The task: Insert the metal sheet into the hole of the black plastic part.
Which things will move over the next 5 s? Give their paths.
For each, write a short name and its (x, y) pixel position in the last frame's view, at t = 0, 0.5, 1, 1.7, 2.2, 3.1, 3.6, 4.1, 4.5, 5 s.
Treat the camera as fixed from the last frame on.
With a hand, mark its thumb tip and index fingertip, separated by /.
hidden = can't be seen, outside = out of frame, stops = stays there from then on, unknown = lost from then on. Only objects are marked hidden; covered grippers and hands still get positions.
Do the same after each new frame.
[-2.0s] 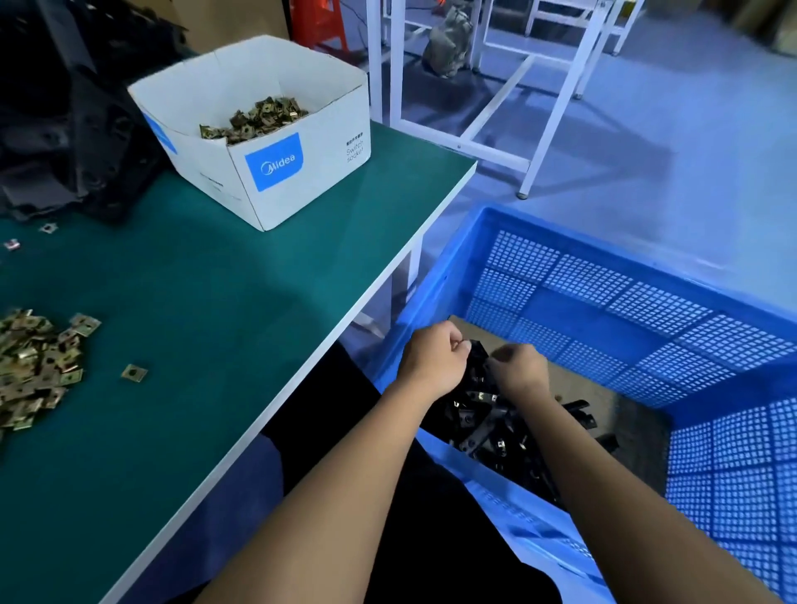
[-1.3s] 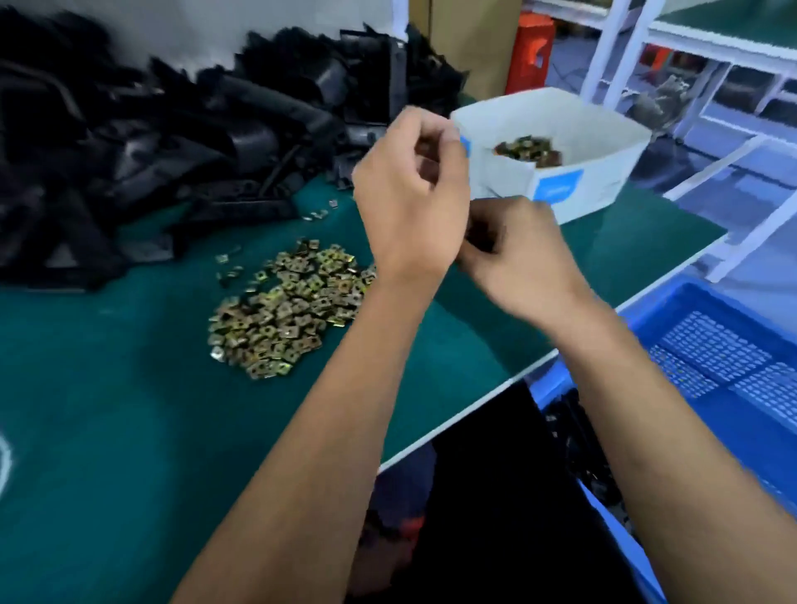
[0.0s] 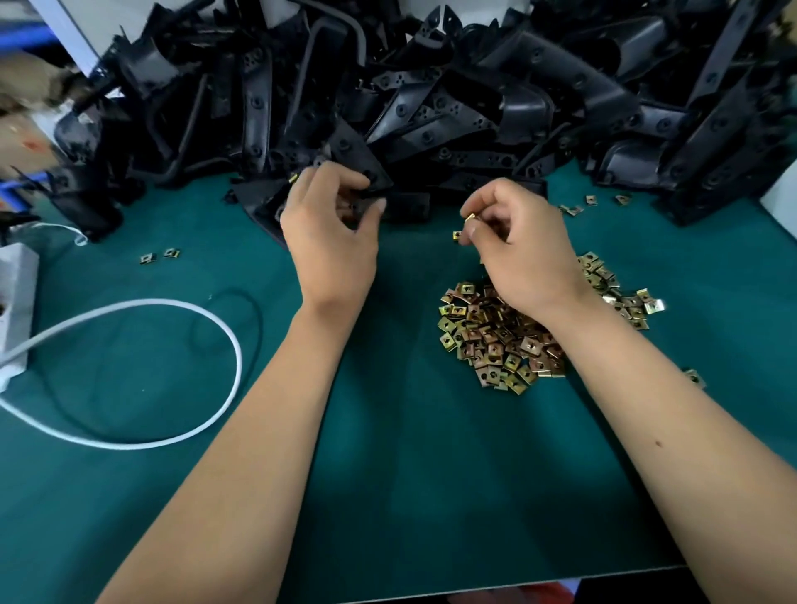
black angled plastic bracket: (361, 181) (436, 162) (485, 207) (319, 90) (418, 130) (392, 134) (426, 186) (403, 235) (375, 233) (390, 234)
black plastic bracket with brass clip: (271, 199) (267, 229) stops
small brass metal clip: (471, 219) (487, 192) (480, 210) (470, 233) (470, 225) (485, 208) (480, 211) (476, 214) (472, 216) (440, 244)
left hand: (376, 203)/(362, 188) (420, 182)/(402, 191) (445, 260)/(454, 220) (327, 178)/(291, 136) (384, 194)/(399, 183) (348, 186)/(384, 192) (386, 209)/(407, 212) (422, 242)/(427, 220) (418, 235)/(403, 222) (434, 240)/(424, 219)
right hand: (472, 222)/(463, 217) (492, 189)/(482, 192) (509, 208)/(511, 201) (463, 238)/(463, 227) (478, 218)/(469, 221) (488, 206)/(484, 223) (489, 191)/(482, 211) (465, 218)/(454, 229) (471, 221)/(463, 212) (440, 231)/(438, 238)

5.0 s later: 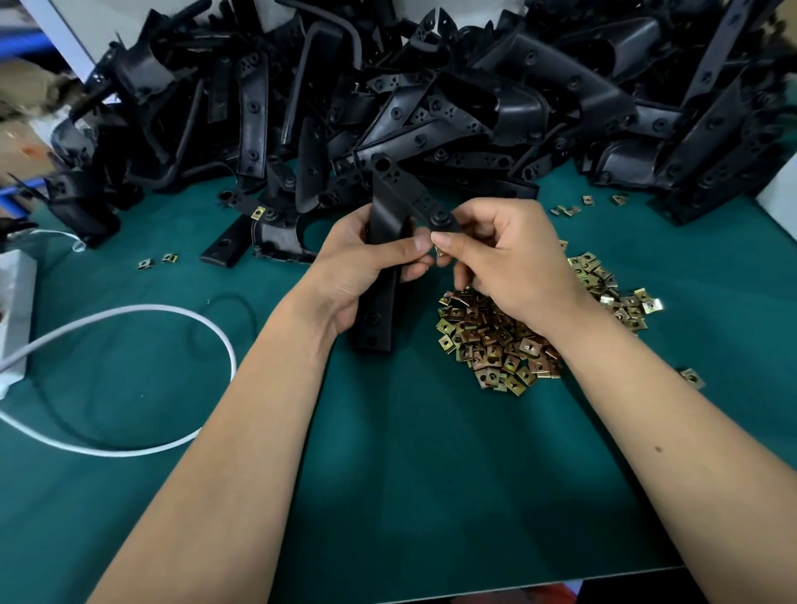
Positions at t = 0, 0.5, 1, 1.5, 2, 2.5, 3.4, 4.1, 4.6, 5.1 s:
black angled plastic bracket: (387, 237) (389, 239) (393, 237) (382, 232) (383, 229) (393, 236) (361, 234) (386, 242) stops
small brass metal clip: (437, 247) (433, 245) (432, 247) (433, 239) (435, 230) (444, 247) (503, 215) (452, 220) (445, 230) (447, 237)
left hand: (431, 242)/(421, 222) (435, 260)/(425, 227) (429, 267)/(428, 238) (428, 249)/(413, 230) (430, 239)/(418, 227) (431, 254)/(416, 237) (416, 236)/(388, 220) (426, 245)/(420, 231) (420, 249)/(420, 231) (425, 253)/(424, 233)
right hand: (437, 233)/(435, 240) (436, 239)/(441, 252) (436, 242)/(437, 255) (438, 233)/(438, 254) (443, 236)/(439, 248) (455, 253)/(467, 265) (505, 220)/(524, 223) (461, 221)/(454, 210) (453, 240)/(445, 218) (455, 227)/(445, 223)

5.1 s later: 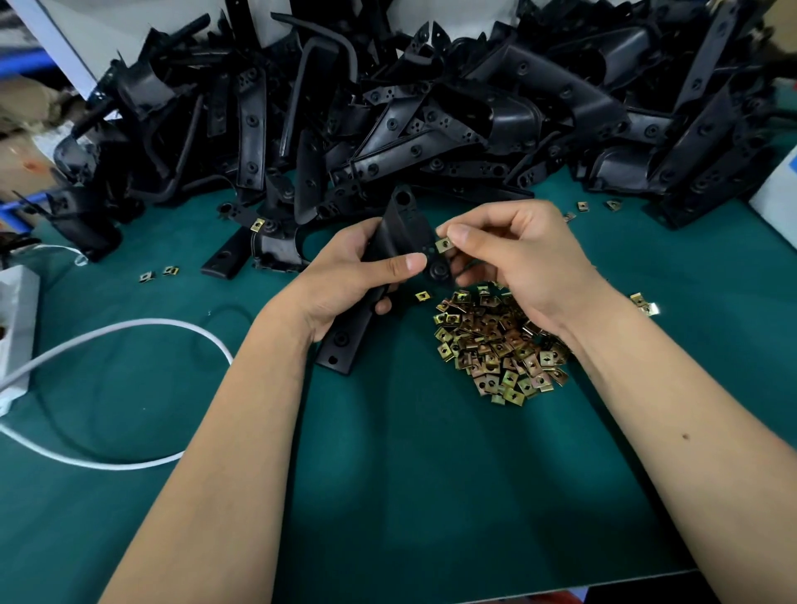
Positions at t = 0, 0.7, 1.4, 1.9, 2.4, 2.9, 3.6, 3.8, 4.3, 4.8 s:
black angled plastic bracket: (381, 252) (362, 258) (379, 276) (392, 286) (398, 289) (400, 288) (392, 290) (394, 291) (386, 268) (404, 268)
small brass metal clip: (443, 245) (401, 222) (424, 257) (441, 270) (450, 271) (453, 275) (441, 251) (437, 244) (428, 226) (442, 225)
small brass metal clip: hidden hidden (473, 223) (451, 230) (446, 229) (447, 233) (434, 231) (432, 232) (399, 201) hidden
left hand: (422, 261)/(422, 242) (397, 236)/(392, 232) (407, 230)/(411, 251) (427, 245)/(429, 252) (436, 247)/(434, 254) (441, 251)/(434, 255) (432, 242)/(424, 250) (434, 245)/(423, 253) (408, 213)/(403, 230) (416, 203)/(419, 182)
right hand: (451, 236)/(442, 232) (438, 233)/(437, 242) (479, 213)/(457, 219) (457, 221)/(454, 216) (452, 226)/(451, 223) (453, 232)/(449, 227) (451, 221)/(439, 249) (452, 224)/(449, 253) (433, 228)/(427, 229) (438, 229)/(452, 232)

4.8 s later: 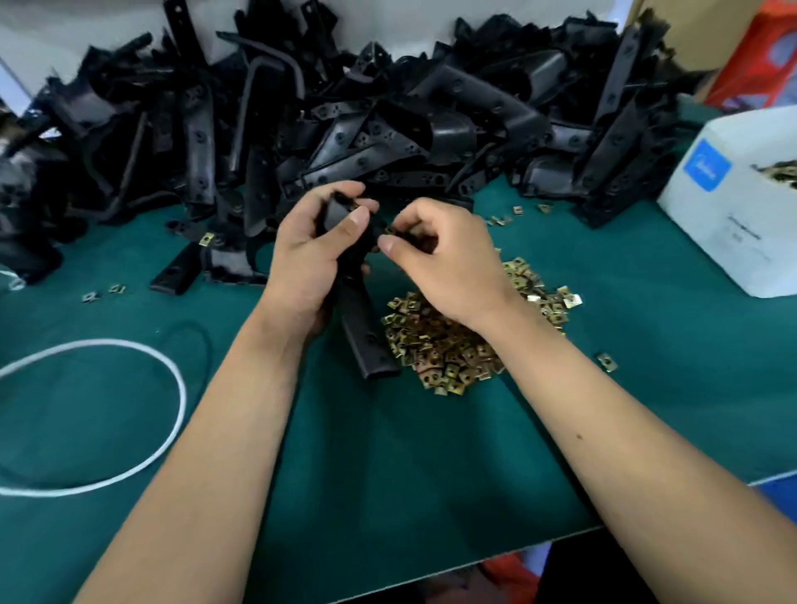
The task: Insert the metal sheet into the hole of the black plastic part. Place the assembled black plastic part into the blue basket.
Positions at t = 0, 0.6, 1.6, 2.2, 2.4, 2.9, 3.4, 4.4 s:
black angled plastic bracket: (351, 274) outside hidden hidden hidden hidden hidden hidden
black angled plastic bracket: (259, 189) (259, 189) (259, 189) (259, 189) (259, 189) (275, 175) (364, 200) (341, 237)
left hand: (359, 213)/(361, 193) outside outside (452, 200)/(447, 221) (343, 231)/(345, 237) (261, 224)/(264, 224) (281, 189)/(298, 193) (380, 232)/(363, 215)
right hand: (380, 236)/(395, 238) outside outside (483, 250)/(487, 253) (390, 232)/(390, 212) (309, 205)/(298, 177) (421, 201)/(405, 181) (407, 240)/(414, 196)

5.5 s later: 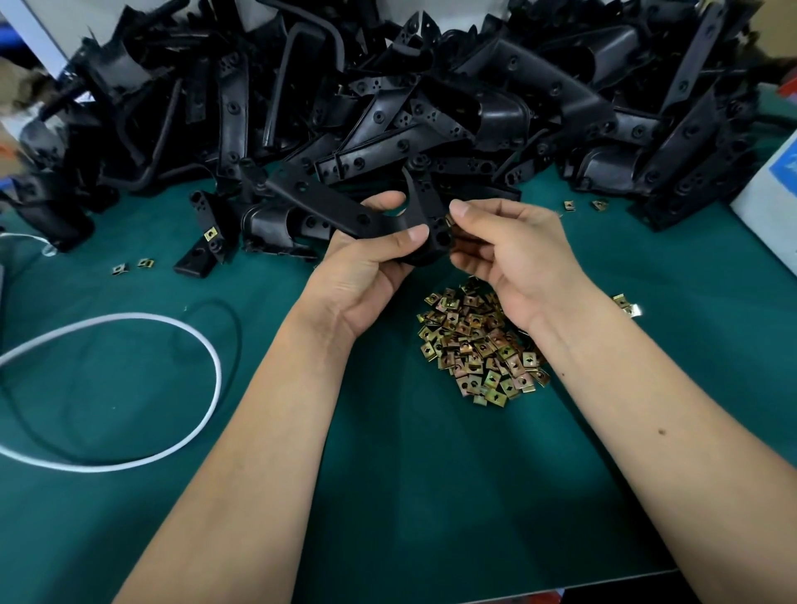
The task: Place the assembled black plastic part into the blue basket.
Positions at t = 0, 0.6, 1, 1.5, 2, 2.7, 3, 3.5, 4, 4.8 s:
black angled plastic bracket: (371, 222) (365, 226) (356, 225) (346, 225) (372, 228) (374, 232) (375, 230) (366, 229) (353, 226) outside
small brass metal clip: (451, 220) (436, 216) (426, 216) (419, 227) (438, 253) (439, 260) (441, 255) (437, 243) (431, 238) hidden
small brass metal clip: hidden hidden hidden (475, 278) (447, 206) (442, 219) (443, 213) (427, 205) (418, 199) hidden
left hand: (426, 238)/(408, 200) (425, 238)/(394, 217) (415, 230)/(382, 222) (401, 209)/(370, 223) (428, 225)/(396, 230) (430, 230)/(401, 236) (432, 227)/(400, 236) (422, 221)/(394, 238) (413, 221)/(379, 236) outside
right hand: (451, 211)/(455, 216) (452, 207)/(442, 215) (459, 209)/(440, 201) (474, 290)/(476, 277) (454, 215)/(451, 203) (444, 227)/(444, 217) (453, 217)/(447, 209) (453, 214)/(437, 203) (410, 247)/(431, 244) outside

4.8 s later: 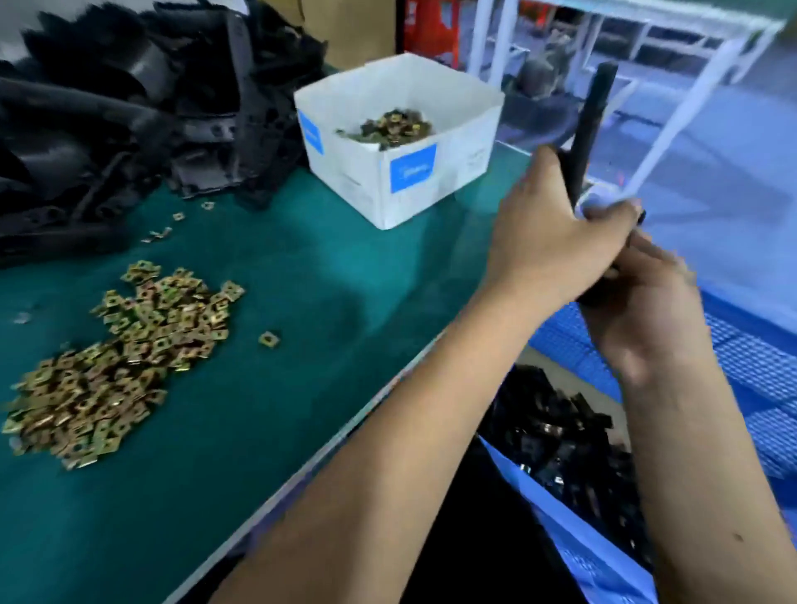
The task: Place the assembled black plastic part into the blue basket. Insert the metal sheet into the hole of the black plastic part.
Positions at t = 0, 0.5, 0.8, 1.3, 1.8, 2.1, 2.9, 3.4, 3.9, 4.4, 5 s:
black angled plastic bracket: (583, 162) (547, 403) hidden hidden hidden hidden hidden hidden hidden hidden hidden
small brass metal clip: hidden hidden hidden hidden hidden hidden (18, 288) outside outside outside outside
left hand: (629, 206)/(581, 193) (538, 411)/(514, 385) (570, 355)/(566, 339) (321, 152)/(325, 147) (65, 243)/(70, 209) (16, 239)/(23, 187) outside outside outside outside outside
right hand: (585, 243)/(576, 213) (568, 435)/(576, 450) (585, 381)/(579, 388) (350, 206)/(347, 218) (130, 231)/(183, 191) (149, 229)/(133, 211) (20, 270)/(28, 289) outside outside outside outside

